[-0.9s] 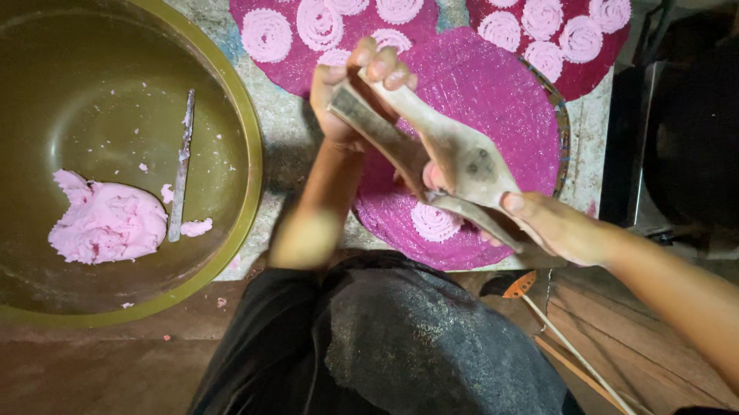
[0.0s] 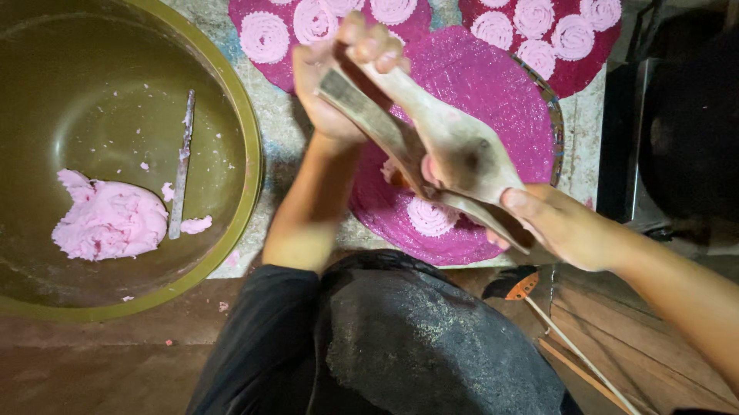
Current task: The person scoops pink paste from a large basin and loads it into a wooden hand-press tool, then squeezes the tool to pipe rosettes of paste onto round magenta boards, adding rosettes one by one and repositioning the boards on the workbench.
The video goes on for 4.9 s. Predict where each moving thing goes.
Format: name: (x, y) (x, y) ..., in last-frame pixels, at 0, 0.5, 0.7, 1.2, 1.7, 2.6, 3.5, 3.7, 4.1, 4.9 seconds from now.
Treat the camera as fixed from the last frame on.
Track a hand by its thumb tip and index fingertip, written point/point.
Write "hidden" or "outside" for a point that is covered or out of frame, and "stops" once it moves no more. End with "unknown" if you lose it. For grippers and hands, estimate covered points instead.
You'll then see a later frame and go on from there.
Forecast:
wooden hand-press with orange nozzle: (439, 152) (427, 146) (466, 147) (420, 153) (486, 139) (511, 131) (558, 162) (552, 161) (458, 142) (425, 70)
left hand: (320, 43)/(345, 46) (313, 32)/(342, 35) (355, 44)/(382, 41) (305, 49)/(335, 50) (388, 14)/(439, 18) (383, 144)/(385, 132) (363, 167)/(384, 151) (362, 163)/(383, 147) (355, 52)/(423, 19) outside
right hand: (516, 192)/(497, 233) (501, 190)/(489, 230) (529, 187)/(515, 228) (488, 194)/(481, 238) (540, 186)/(519, 211) (553, 197)/(496, 190) (583, 233)/(516, 188) (579, 231)/(512, 186) (520, 175)/(476, 202) (480, 102)/(484, 141)

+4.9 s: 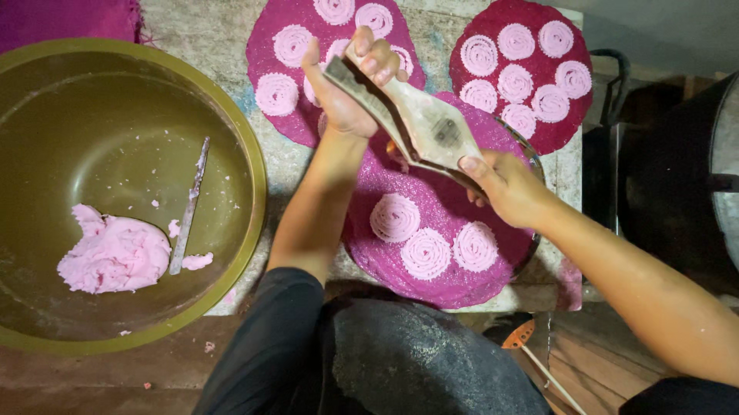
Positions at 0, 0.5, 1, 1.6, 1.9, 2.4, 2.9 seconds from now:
wooden hand-press with orange nozzle: (420, 131) (444, 121) (442, 116) (431, 123) (466, 133) (449, 103) (447, 81)
left hand: (311, 43)/(356, 61) (329, 23)/(380, 41) (328, 14)/(379, 34) (325, 21)/(370, 42) (369, 47)/(402, 64) (356, 25)/(401, 25) (403, 114)/(406, 89)
right hand: (468, 160)/(473, 193) (498, 154)/(496, 193) (495, 150)/(494, 190) (482, 154)/(480, 191) (514, 159)/(514, 199) (497, 132)/(495, 161) (488, 116)/(483, 144)

